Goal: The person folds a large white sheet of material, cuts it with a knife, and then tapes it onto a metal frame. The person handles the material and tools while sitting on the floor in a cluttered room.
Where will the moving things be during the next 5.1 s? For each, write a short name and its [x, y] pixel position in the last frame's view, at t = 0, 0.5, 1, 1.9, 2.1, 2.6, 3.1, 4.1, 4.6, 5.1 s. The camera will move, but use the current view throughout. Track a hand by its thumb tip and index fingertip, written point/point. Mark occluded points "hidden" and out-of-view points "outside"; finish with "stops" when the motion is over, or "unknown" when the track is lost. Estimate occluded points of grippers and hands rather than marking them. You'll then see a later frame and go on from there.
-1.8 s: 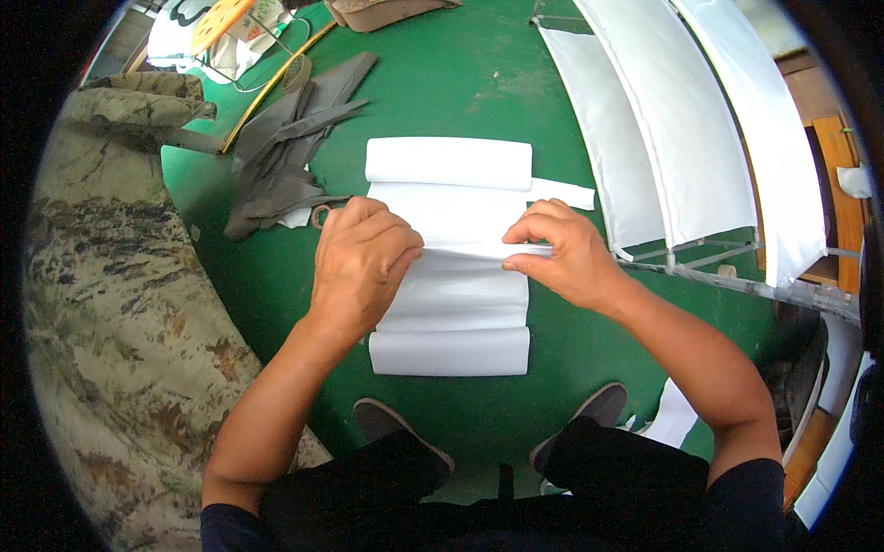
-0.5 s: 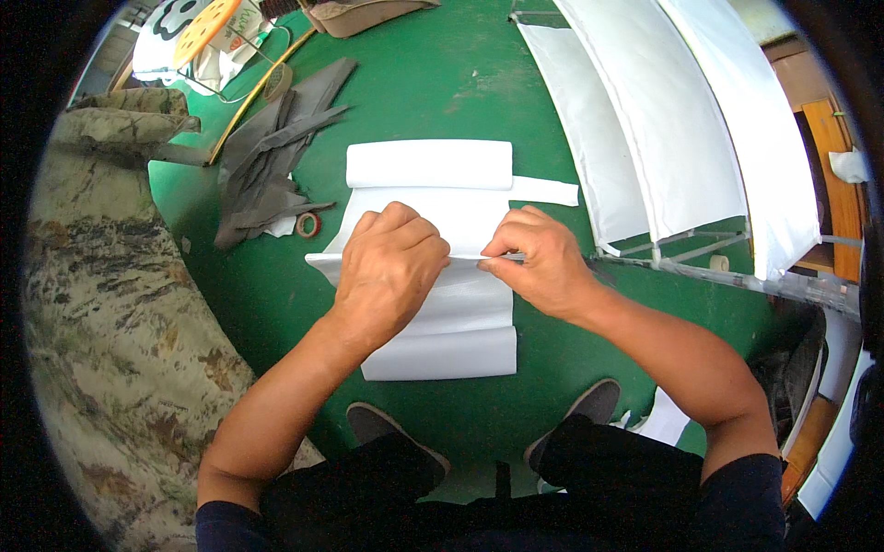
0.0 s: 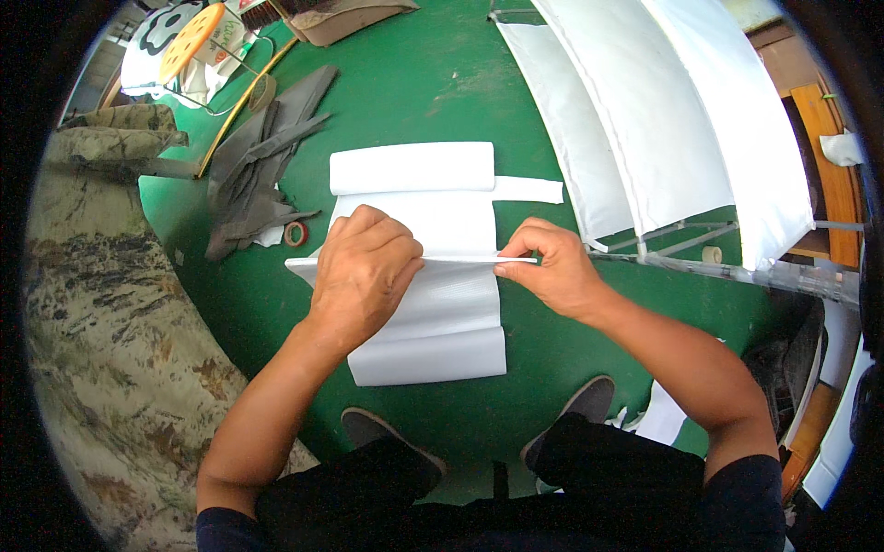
white adhesive sheet: [435, 298] [438, 299] [429, 306] [417, 312] [416, 308] [404, 309] [377, 309] [373, 312] [381, 309] [388, 301]
black knife blade: hidden hidden hidden [584, 265] [584, 265] [588, 266] [574, 285] [335, 227] [356, 216] [421, 215]
left hand: [415, 264]/[418, 253] [428, 266]/[428, 259] [419, 269]/[419, 262] [290, 292]/[297, 280] [292, 296]/[299, 282] [304, 285]/[304, 269] [320, 267]/[313, 254] [338, 269]/[324, 250] [340, 267]/[332, 254] [342, 266]/[332, 255]
right hand: [502, 269]/[509, 262] [499, 270]/[506, 265] [474, 268]/[482, 264] [526, 314]/[531, 306] [577, 307]/[583, 297] [599, 285]/[609, 283] [587, 312]/[589, 302] [378, 231]/[377, 226] [401, 204]/[391, 193] [474, 211]/[462, 198]

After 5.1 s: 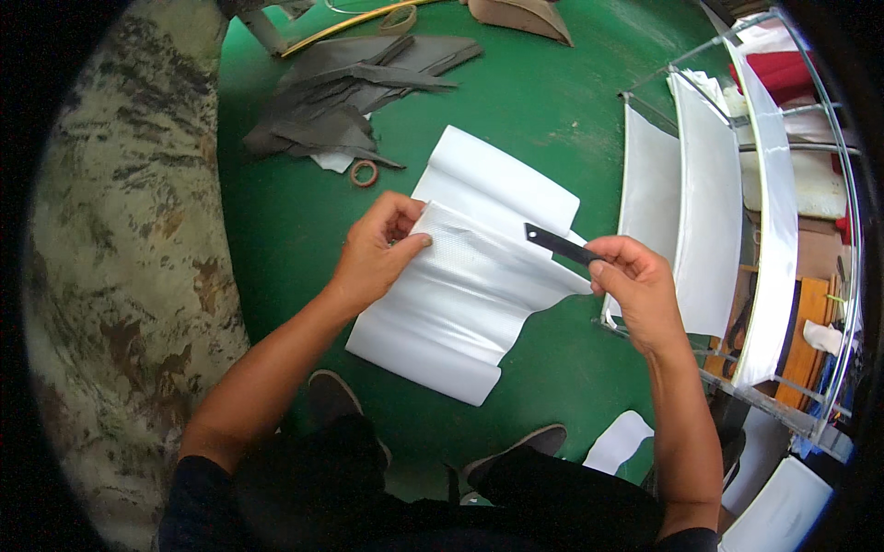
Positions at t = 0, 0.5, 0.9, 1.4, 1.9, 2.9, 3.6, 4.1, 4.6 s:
white adhesive sheet: [456, 293] [441, 295] [436, 298] [437, 298] [435, 301] [437, 300] [443, 299] stops
black knife blade: [561, 246] [423, 200] [420, 198] [423, 199] [420, 202] [436, 208] [458, 218] [474, 226] [486, 236]
left hand: [424, 237]/[420, 222] [436, 236]/[435, 228] [440, 235]/[440, 230] [442, 237]/[441, 231] [443, 238]/[440, 232] [437, 241]/[434, 237] [434, 241]/[433, 241] stops
right hand: [591, 263]/[583, 246] [472, 178]/[479, 179] [464, 169]/[466, 167] [463, 167]/[462, 167] [451, 171]/[457, 169] [487, 191]/[487, 192] [509, 214]/[510, 212] [524, 227]/[525, 226] [535, 242]/[538, 242]

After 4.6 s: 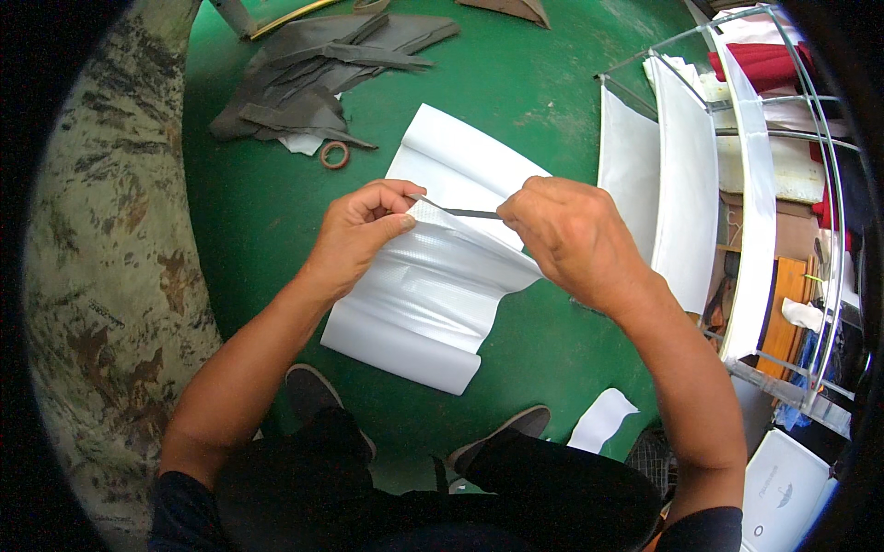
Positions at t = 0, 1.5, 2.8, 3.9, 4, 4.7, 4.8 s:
black knife blade: [474, 213] [498, 237] [541, 269] [564, 282] [563, 282] [577, 282] [577, 287]
left hand: [411, 222]/[407, 222] [408, 219]/[403, 216] [397, 214]/[392, 213] stops
right hand: [523, 219]/[526, 219] [541, 249]/[542, 251] [566, 278]/[569, 277] [586, 292]/[588, 293] [585, 292]/[588, 294] [593, 293]/[596, 292] [597, 293]/[601, 295]

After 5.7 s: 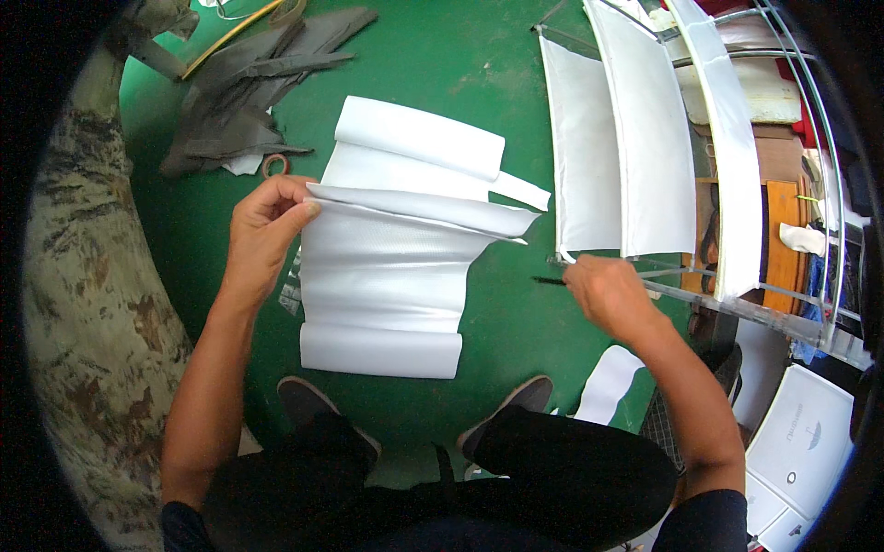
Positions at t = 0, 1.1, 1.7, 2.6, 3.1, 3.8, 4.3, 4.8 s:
white adhesive sheet: [387, 279] [379, 348] [336, 350] [290, 370] [268, 270] [374, 204] [427, 152] [468, 93]
roll of white material: [420, 138] [411, 129] [422, 137] [447, 211] [618, 391] [591, 396] stops
black knife blade: [550, 282] [537, 334] stops
left hand: [313, 207]/[309, 207] [262, 282]/[254, 273] [197, 277]/[195, 261] [58, 274]/[62, 240] unknown
right hand: [574, 282]/[578, 283] [472, 178]/[471, 122] [479, 183]/[495, 130] [505, 235]/[511, 208] [664, 415]/[667, 400] [624, 382]/[652, 297] [654, 250]/[665, 254] [686, 172]/[676, 163]

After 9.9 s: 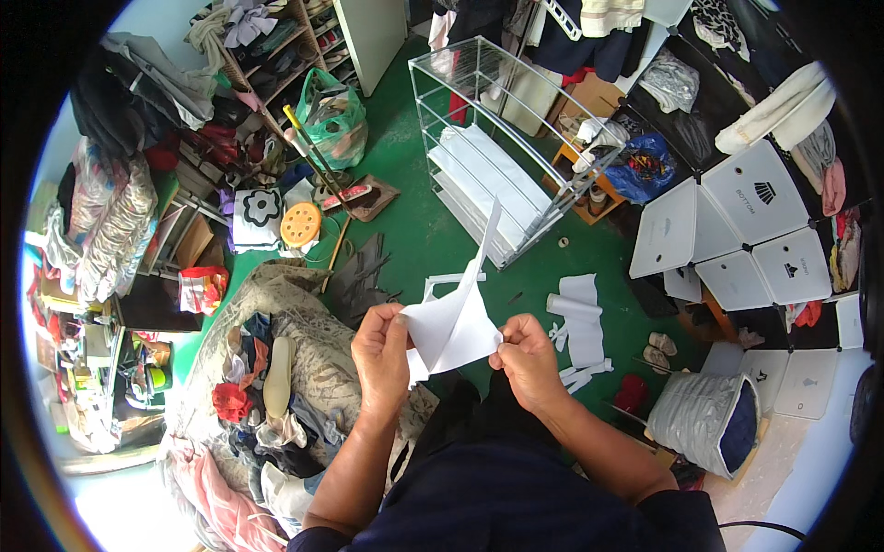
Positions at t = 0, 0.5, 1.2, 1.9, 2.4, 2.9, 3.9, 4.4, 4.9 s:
white adhesive sheet: [434, 324] [412, 305] [392, 249] [405, 280] [376, 281] [364, 186] [489, 196] [508, 264] [514, 240]
white backing paper: [472, 335] [471, 326] [537, 288] [593, 335] [615, 393] [610, 366] [605, 323] [605, 323] hidden
left hand: [400, 316]/[408, 313] [356, 279]/[356, 272] [257, 220]/[260, 212] [229, 189]/[227, 184] [209, 151]/[207, 144] [262, 115]/[254, 111] [404, 212]/[406, 208] [544, 315]/[552, 301] [525, 321]/[521, 304]
right hand: [499, 349]/[505, 337] [519, 356]/[505, 348] [611, 346]/[603, 345] [685, 385]/[680, 382] [722, 427]/[719, 433] [681, 422]/[681, 425] [586, 294]/[576, 303] [547, 250]/[529, 263] [568, 265]/[557, 252]

